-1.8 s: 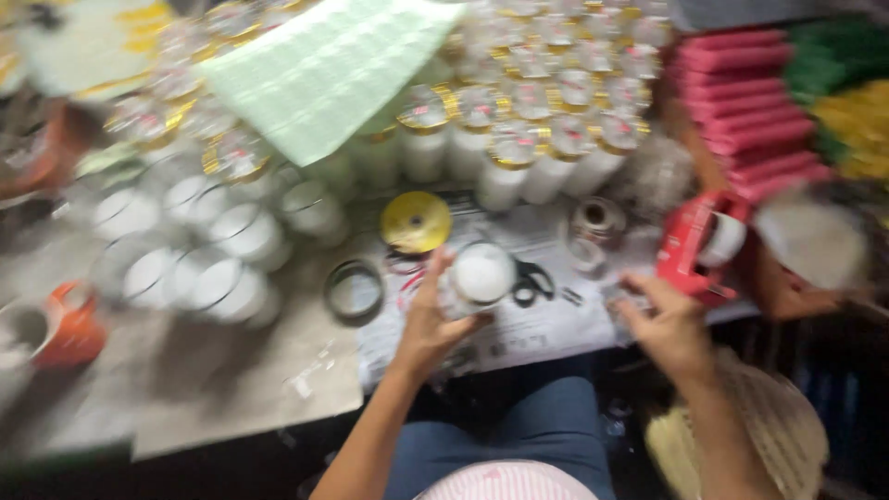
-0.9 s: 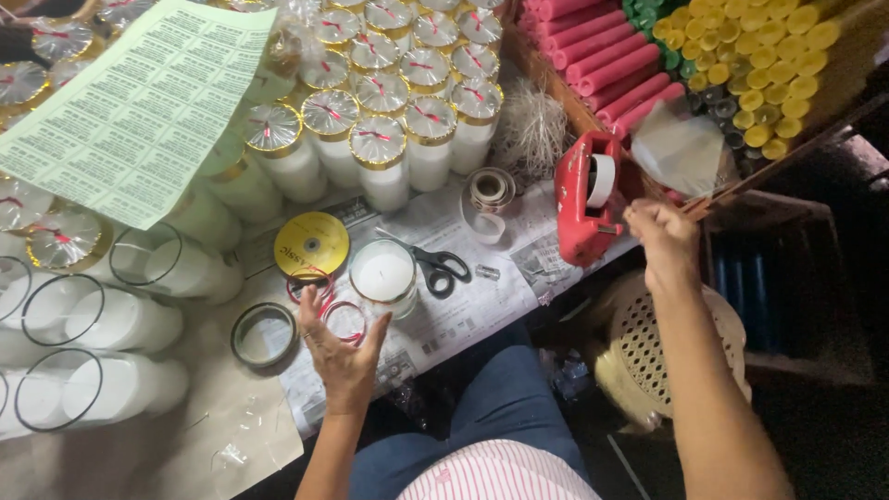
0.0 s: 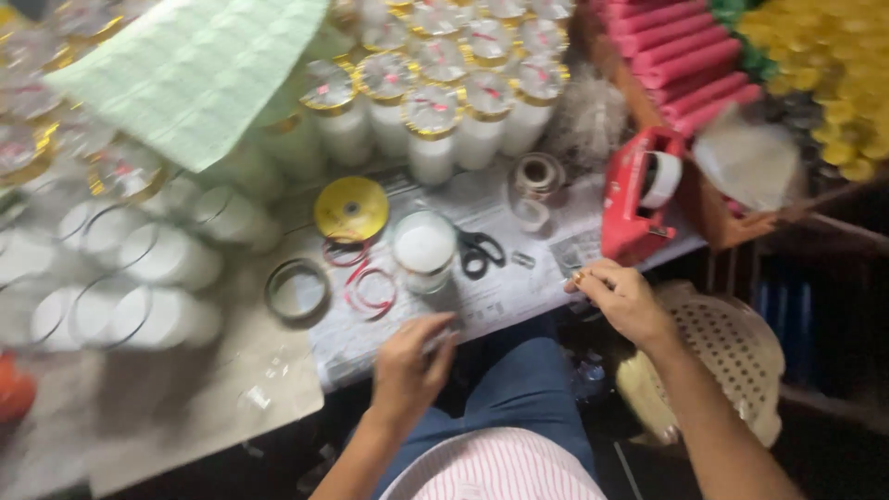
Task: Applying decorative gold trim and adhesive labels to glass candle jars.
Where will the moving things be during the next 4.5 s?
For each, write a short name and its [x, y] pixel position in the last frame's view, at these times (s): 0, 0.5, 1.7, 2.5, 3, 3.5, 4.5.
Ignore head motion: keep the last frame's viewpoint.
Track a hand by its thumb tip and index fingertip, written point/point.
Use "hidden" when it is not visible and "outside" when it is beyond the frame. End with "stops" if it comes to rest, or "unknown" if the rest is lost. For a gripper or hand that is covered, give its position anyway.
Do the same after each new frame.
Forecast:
strip of clear tape: [569, 283] [499, 301] [427, 278] [427, 266] [430, 266] [428, 271] hidden
left hand: [453, 337]/[454, 320] [476, 312]/[473, 313] [400, 279]/[392, 275] [405, 264]/[396, 261] [394, 249]/[387, 250] [412, 281]/[407, 271] [444, 273]/[423, 276]
right hand: [581, 279]/[566, 288] [521, 296]/[512, 305] [457, 274]/[461, 270] [455, 263]/[463, 252] [466, 247]/[469, 237] [451, 271]/[450, 261] [563, 226]/[564, 200]

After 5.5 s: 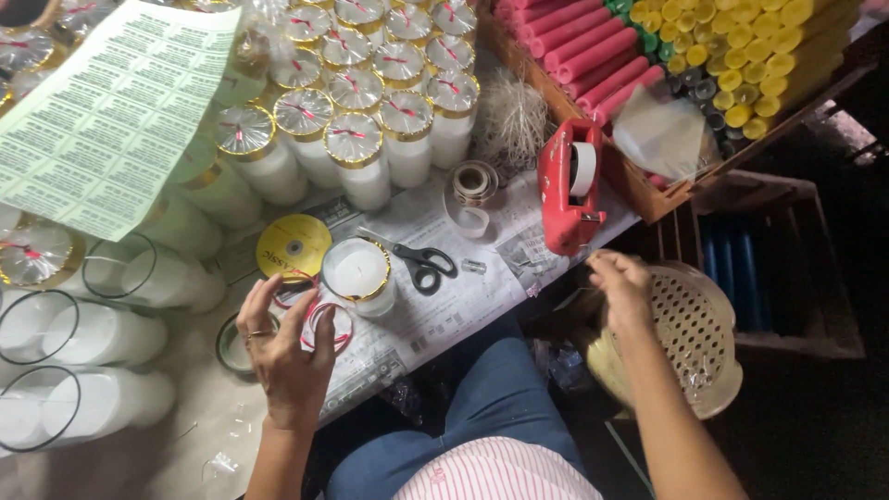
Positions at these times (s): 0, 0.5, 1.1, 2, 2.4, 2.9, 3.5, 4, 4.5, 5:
strip of clear tape: [586, 256] [530, 286] [410, 309] [396, 311] [379, 322] [373, 303] [368, 297] [376, 290] stops
left hand: [328, 307]/[315, 292] [345, 319]/[319, 288] [411, 298]/[316, 268] [362, 326]/[359, 329] [356, 326]/[353, 329] [340, 315]/[333, 313] [335, 304]/[326, 302] [343, 289]/[333, 285] [332, 286]/[324, 284] [364, 297]/[375, 287]
right hand: [592, 260]/[593, 260] [537, 285]/[539, 286] [419, 306]/[415, 316] [444, 297]/[422, 285] [406, 310]/[395, 302] [408, 288]/[412, 288] [404, 289]/[408, 290] [407, 268]/[409, 257] [414, 261]/[411, 261] [380, 289]/[372, 289]

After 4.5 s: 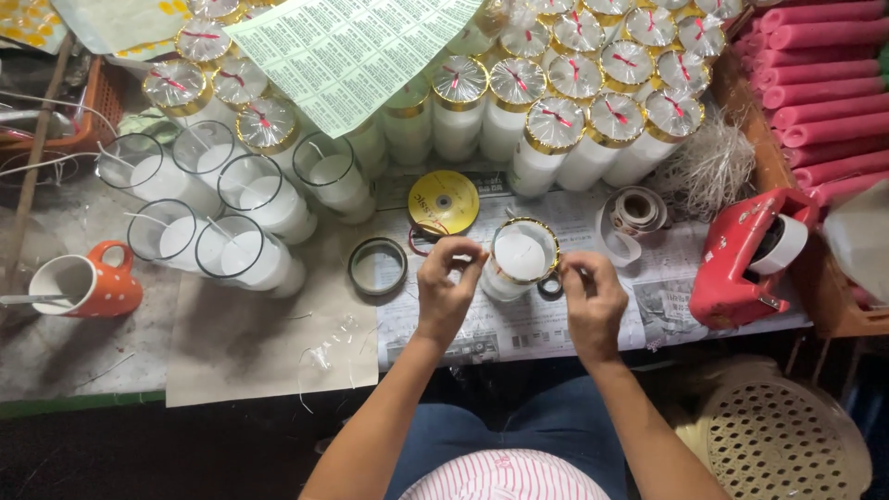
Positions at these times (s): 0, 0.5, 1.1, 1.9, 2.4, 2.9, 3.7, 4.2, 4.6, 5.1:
strip of clear tape: hidden hidden hidden [797, 271] [666, 329] [593, 307] [542, 309] [521, 309] [519, 289] [520, 281]
left hand: [486, 255]/[481, 250] [515, 279]/[529, 274] [527, 293]/[508, 283] [522, 279]/[511, 265] [488, 271]/[482, 260] [554, 285]/[496, 219] [518, 318]/[509, 320] [501, 311]/[493, 309] [496, 287]/[488, 283] [499, 273]/[494, 271]
right hand: [568, 265]/[566, 264] [534, 278]/[529, 275] [551, 270]/[546, 258] [808, 273]/[810, 281] [673, 331]/[672, 331] [607, 303]/[596, 316] [583, 294]/[564, 296] [544, 308]/[543, 307] [544, 293]/[548, 291] [541, 282]/[549, 277]

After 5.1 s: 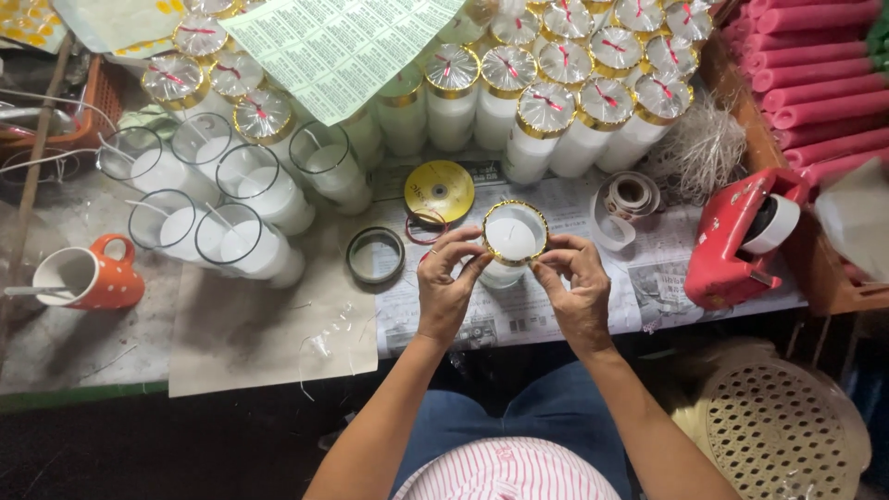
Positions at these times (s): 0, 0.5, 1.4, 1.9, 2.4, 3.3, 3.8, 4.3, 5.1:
clear plastic wrapping bag: hidden hidden hidden [888, 209] [866, 214] outside [708, 256] [582, 313] [508, 360]
left hand: [493, 253]/[487, 251] [483, 236]/[479, 237] [500, 272]/[506, 262] [506, 274]/[516, 248] [372, 313]/[371, 290] [406, 301]/[406, 287] [744, 297]/[743, 251] [480, 305]/[479, 318] [480, 361]/[466, 367]
right hand: [534, 263]/[542, 258] [546, 254]/[556, 242] [522, 261]/[521, 250] [881, 218]/[876, 231] [861, 236]/[855, 237] outside [758, 332]/[771, 313] [718, 293]/[698, 295] [543, 348]/[540, 337]

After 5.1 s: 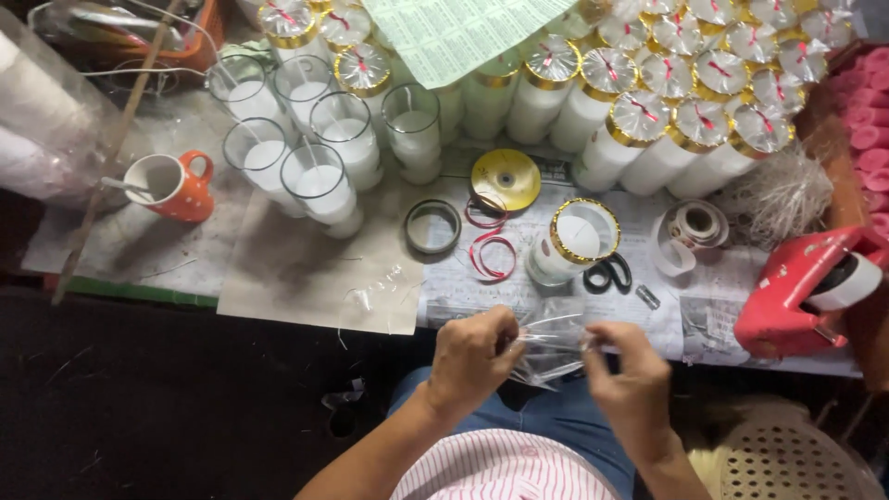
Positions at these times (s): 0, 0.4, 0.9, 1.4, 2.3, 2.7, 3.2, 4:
white glass candle jar with gold trim: [574, 242] [574, 242] [574, 242] [574, 242] [574, 242] [574, 242] [568, 245] [613, 263]
clear plastic wrapping bag: [551, 344] [548, 347] [555, 329] [520, 314] [519, 328] [544, 335] [494, 272] [541, 265]
left hand: [522, 341]/[509, 342] [536, 338]/[521, 341] [575, 388]/[550, 373] [501, 268]/[499, 260] [495, 286]/[502, 289] [501, 350]/[528, 345] [456, 270]/[479, 241] [558, 280]/[557, 248]
right hand: [589, 341]/[589, 329] [566, 332]/[579, 327] [603, 307]/[611, 315] [528, 390]/[546, 378] [519, 385]/[528, 380] [580, 332]/[578, 299] [549, 261]/[566, 200] [638, 287]/[693, 270]

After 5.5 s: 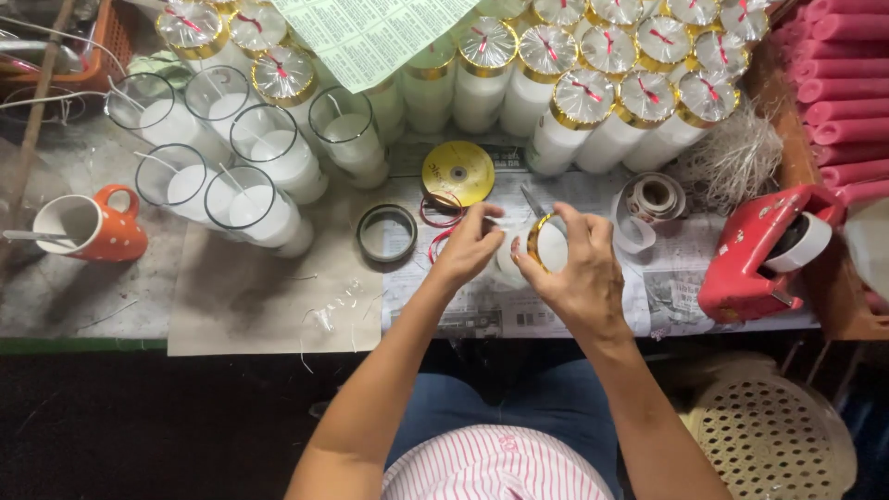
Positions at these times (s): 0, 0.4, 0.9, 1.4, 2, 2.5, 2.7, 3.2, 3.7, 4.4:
white glass candle jar with gold trim: [535, 250] [507, 237] [512, 235] [512, 235] [512, 235] [517, 249] [519, 255] [520, 233] [534, 248] [510, 262]
clear plastic wrapping bag: [500, 264] [490, 265] [503, 262] [524, 197] [525, 192] [580, 179] [548, 225] [523, 226] [540, 243] [487, 264]
left hand: [499, 237]/[501, 215] [472, 235]/[465, 217] [471, 248]/[464, 229] [483, 176]/[471, 146] [467, 193]/[503, 179] [577, 253]/[565, 223] [536, 261]/[535, 224] [550, 185]/[536, 189] [575, 157]/[547, 191] [399, 218]/[418, 235]
right hand: [518, 257]/[555, 206] [487, 244]/[522, 185] [523, 241]/[525, 234] [575, 182]/[573, 172] [582, 224]/[559, 190] [612, 64]/[595, 77] [619, 172]/[631, 175] [560, 260]/[561, 242] [548, 305]/[564, 285] [605, 253]/[608, 255]

